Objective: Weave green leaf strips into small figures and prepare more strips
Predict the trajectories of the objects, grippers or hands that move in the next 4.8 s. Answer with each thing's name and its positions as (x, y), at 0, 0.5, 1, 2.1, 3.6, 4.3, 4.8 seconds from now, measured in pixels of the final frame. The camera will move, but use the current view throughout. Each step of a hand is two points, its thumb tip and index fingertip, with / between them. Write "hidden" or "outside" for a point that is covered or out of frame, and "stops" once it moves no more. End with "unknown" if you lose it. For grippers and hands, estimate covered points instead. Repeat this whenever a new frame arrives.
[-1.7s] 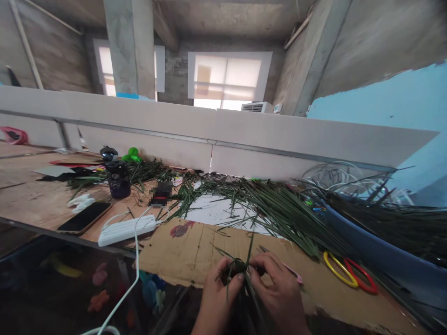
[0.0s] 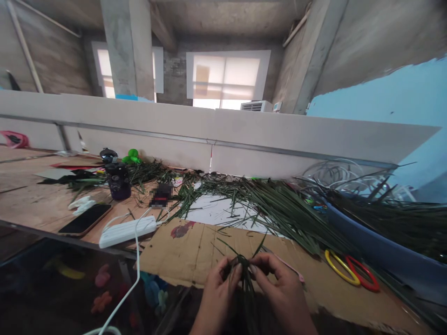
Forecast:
woven green leaf figure: (241, 262) (246, 267) (245, 266) (249, 269) (255, 272) (240, 250) (247, 266)
left hand: (244, 265)/(245, 270) (240, 264)/(239, 263) (248, 272)/(244, 261) (249, 273)/(248, 268) (253, 276)/(253, 271) (232, 256)/(236, 256) (247, 278)/(245, 278)
right hand: (251, 266)/(249, 268) (252, 261)/(251, 266) (250, 264)/(250, 267) (255, 262)/(253, 266) (277, 253)/(274, 246) (290, 245)/(287, 237) (253, 268)/(250, 272)

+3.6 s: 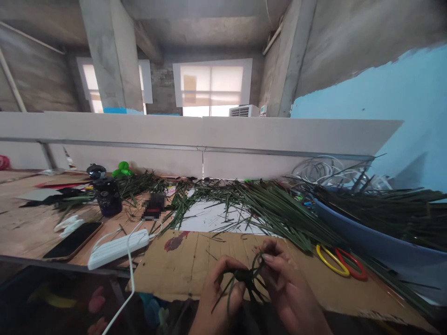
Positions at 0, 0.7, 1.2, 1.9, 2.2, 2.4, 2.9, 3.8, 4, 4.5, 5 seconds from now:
woven green leaf figure: (246, 276) (232, 256) (240, 271) (239, 271) (242, 272) (240, 278) stops
left hand: (243, 281)/(244, 276) (225, 262)/(228, 263) (240, 283)/(239, 284) (236, 284)/(239, 284) (238, 299)/(241, 281) (229, 277)/(237, 279) (233, 281)/(238, 282) (232, 283)/(234, 283) (232, 283)/(235, 284) (231, 286)/(234, 285) (230, 287)/(234, 286)
right hand: (265, 255)/(263, 248) (278, 246)/(276, 238) (246, 272)/(243, 277) (247, 278)/(244, 280) (251, 279)/(246, 280) (253, 285)/(245, 284) (246, 282)/(243, 283) stops

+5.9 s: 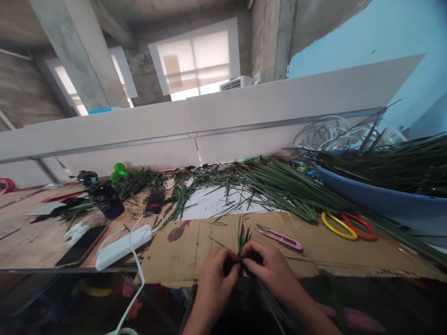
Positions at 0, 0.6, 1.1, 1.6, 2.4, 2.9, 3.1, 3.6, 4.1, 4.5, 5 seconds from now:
right hand: (247, 260)/(245, 262) (246, 256)/(246, 259) (247, 257)/(245, 258) (246, 256)/(241, 254) (251, 241)/(251, 245) (248, 243)/(249, 242) (244, 250)/(245, 252) (244, 258)/(243, 259) stops

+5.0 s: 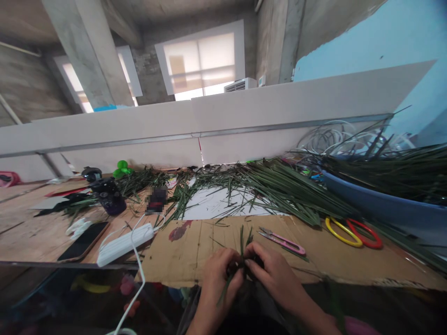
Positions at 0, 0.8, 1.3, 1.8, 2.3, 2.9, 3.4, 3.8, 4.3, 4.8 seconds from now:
left hand: (237, 271)/(239, 270) (239, 274)/(240, 272) (238, 272)/(239, 269) (237, 274)/(238, 270) (241, 268)/(243, 266) (238, 265)/(243, 264) (239, 263)/(244, 264) (240, 261)/(244, 265) (240, 260)/(240, 270) (244, 270)/(248, 269)
right hand: (248, 261)/(247, 264) (249, 259)/(248, 261) (249, 258)/(250, 263) (251, 252)/(248, 255) (251, 245)/(252, 252) (255, 240)/(250, 237) (258, 264)/(246, 251) (249, 250)/(243, 239) (256, 236)/(256, 231) (259, 239)/(257, 233)

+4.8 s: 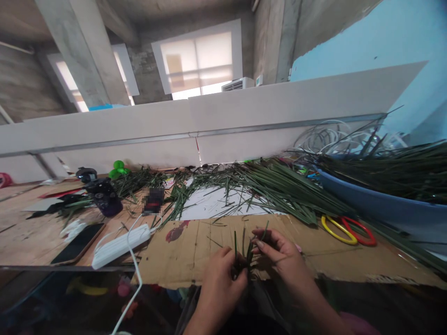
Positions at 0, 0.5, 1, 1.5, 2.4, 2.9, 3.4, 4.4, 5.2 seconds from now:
left hand: (241, 270)/(246, 269) (240, 263)/(242, 265) (240, 261)/(241, 264) (244, 260)/(242, 258) (245, 263)/(245, 265) (240, 256)/(238, 258) (241, 261)/(240, 254) (241, 261)/(242, 261) (242, 253)/(235, 257)
right hand: (256, 239)/(255, 233) (259, 243)/(255, 236) (280, 250)/(285, 223) (251, 257)/(250, 262) (254, 257)/(253, 255) (263, 263)/(260, 260) (259, 258)/(256, 266) (268, 255)/(259, 248) (251, 256)/(247, 252)

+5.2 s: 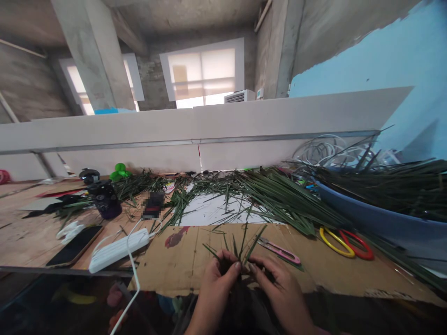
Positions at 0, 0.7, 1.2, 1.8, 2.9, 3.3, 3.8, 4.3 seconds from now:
left hand: (243, 261)/(235, 265) (241, 258)/(235, 262) (241, 265)/(238, 267) (239, 267)/(232, 264) (241, 272)/(236, 273) (243, 269)/(233, 273) (239, 267)/(231, 269) (231, 266)/(226, 270)
right hand: (251, 265)/(247, 261) (245, 257)/(244, 252) (245, 255)/(240, 245) (243, 268)/(235, 264) (244, 259)/(246, 270) (246, 258)/(246, 267) (254, 274)/(244, 266) (252, 263)/(248, 265)

